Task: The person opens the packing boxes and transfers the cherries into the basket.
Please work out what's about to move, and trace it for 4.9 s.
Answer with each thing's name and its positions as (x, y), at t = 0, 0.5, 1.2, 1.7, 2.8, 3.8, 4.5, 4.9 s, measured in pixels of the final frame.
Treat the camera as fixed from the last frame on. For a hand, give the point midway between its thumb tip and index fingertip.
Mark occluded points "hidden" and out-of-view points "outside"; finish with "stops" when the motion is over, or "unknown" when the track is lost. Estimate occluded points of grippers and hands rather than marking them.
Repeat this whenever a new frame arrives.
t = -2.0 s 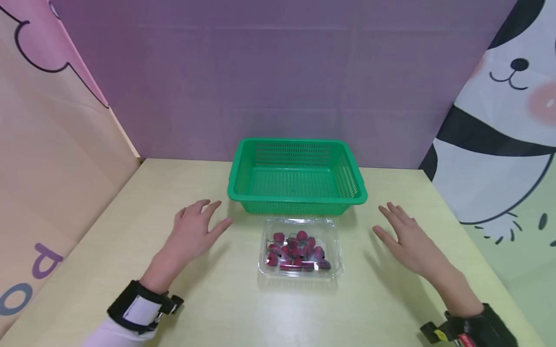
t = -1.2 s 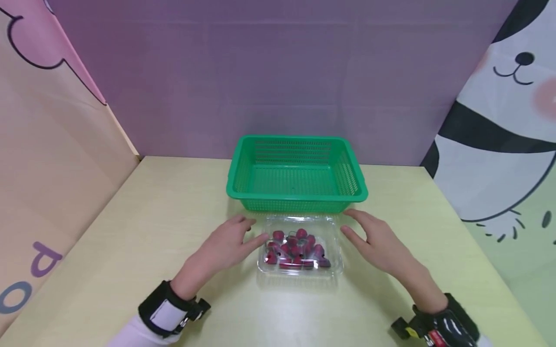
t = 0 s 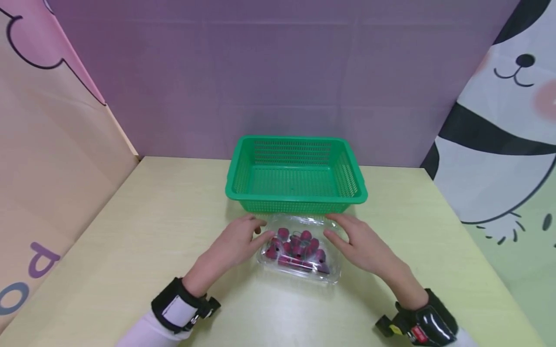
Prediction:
clear plastic clamshell box: (300, 249) (301, 249) (303, 249) (303, 251) (304, 255) (302, 261) stops
left hand: (272, 230) (274, 225) (283, 227) (285, 226) stops
right hand: (326, 222) (324, 226) (323, 229) (324, 232) (329, 236) (323, 238) stops

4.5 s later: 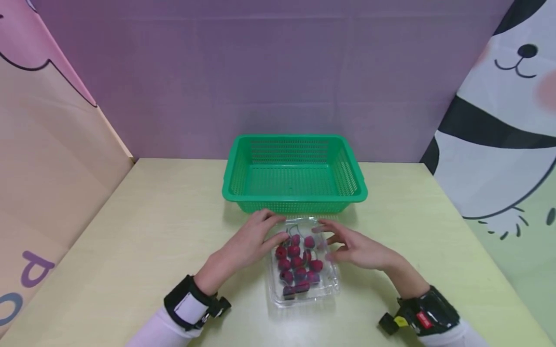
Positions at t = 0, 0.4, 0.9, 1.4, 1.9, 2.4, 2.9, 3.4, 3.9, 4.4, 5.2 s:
clear plastic clamshell box: (301, 261) (301, 261) (301, 265) (302, 265) (303, 265) (295, 272) (296, 270) stops
left hand: (288, 227) (288, 227) (290, 229) (291, 229) (290, 229) (293, 231) (292, 229) (291, 225) (290, 222) (284, 214) (269, 199)

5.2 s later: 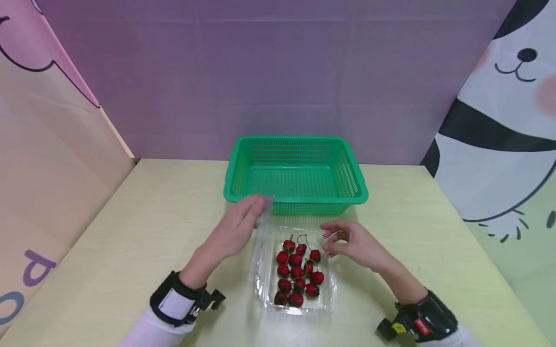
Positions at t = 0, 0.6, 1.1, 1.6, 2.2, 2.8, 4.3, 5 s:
clear plastic clamshell box: (295, 267) (291, 267) (286, 266) (282, 266) stops
pair of red cherries: (291, 279) (291, 279) (291, 279) (291, 279) (291, 279) (291, 279) (302, 273) (303, 264)
left hand: (270, 200) (260, 197) (249, 201) (241, 208) (234, 217) (232, 226) (233, 235) (229, 240)
right hand: (323, 237) (325, 236) (326, 235) (328, 233) (330, 231) (330, 231) (312, 270) (316, 253)

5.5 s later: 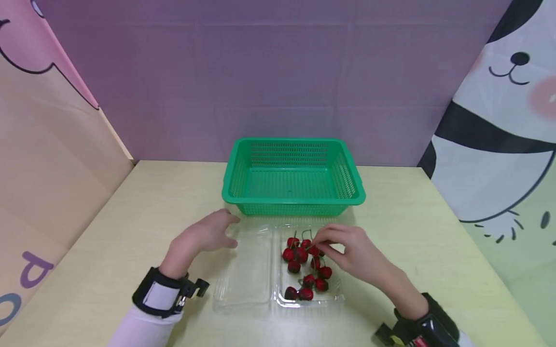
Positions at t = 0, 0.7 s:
pair of red cherries: (307, 253) (316, 227)
left hand: (239, 231) (264, 235)
right hand: (318, 246) (329, 224)

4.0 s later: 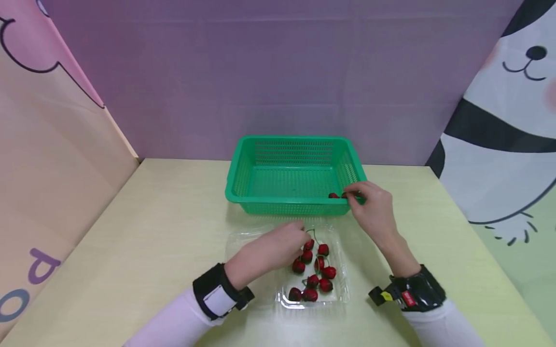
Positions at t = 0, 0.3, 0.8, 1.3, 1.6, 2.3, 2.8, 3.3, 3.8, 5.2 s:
pair of red cherries: (339, 196) (328, 197) stops
pair of red cherries: (302, 261) (304, 265) (304, 270) (302, 271) (302, 268) (304, 260) (301, 254) (299, 238) (297, 224) (284, 185)
left hand: (303, 252) (301, 253) (306, 257) (313, 258) (316, 257) (318, 249) (317, 240) (312, 224) (308, 211) (283, 173)
right hand: (348, 192) (350, 192) (350, 192) (350, 191) (351, 191) (351, 190) (346, 192) (335, 205) (324, 228) (316, 263)

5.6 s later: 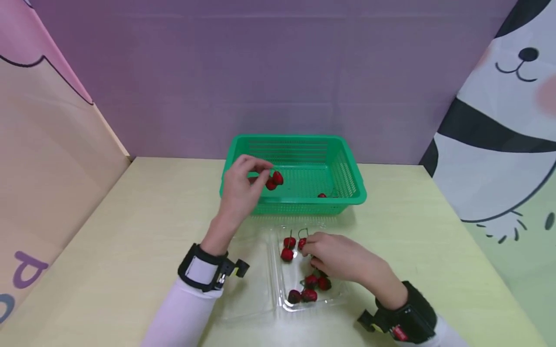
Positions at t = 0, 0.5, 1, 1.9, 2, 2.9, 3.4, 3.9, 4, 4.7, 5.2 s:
pair of red cherries: (275, 180) (264, 176) (259, 179) (255, 186) (255, 186) (267, 195) (267, 195) (267, 195) (267, 195) hidden hidden
pair of red cherries: (316, 278) (316, 276) (316, 275) (314, 273) (313, 273) (310, 265) (309, 260) (309, 254) (308, 250) (311, 229) (315, 221)
left hand: (271, 169) (260, 166) (256, 168) (255, 173) (254, 174) (257, 177) (261, 179) (269, 180) (271, 180) (283, 187) (288, 192)
right hand: (311, 262) (310, 264) (312, 261) (313, 263) (313, 262) (314, 256) (314, 251) (315, 245) (315, 243) (321, 225) (326, 217)

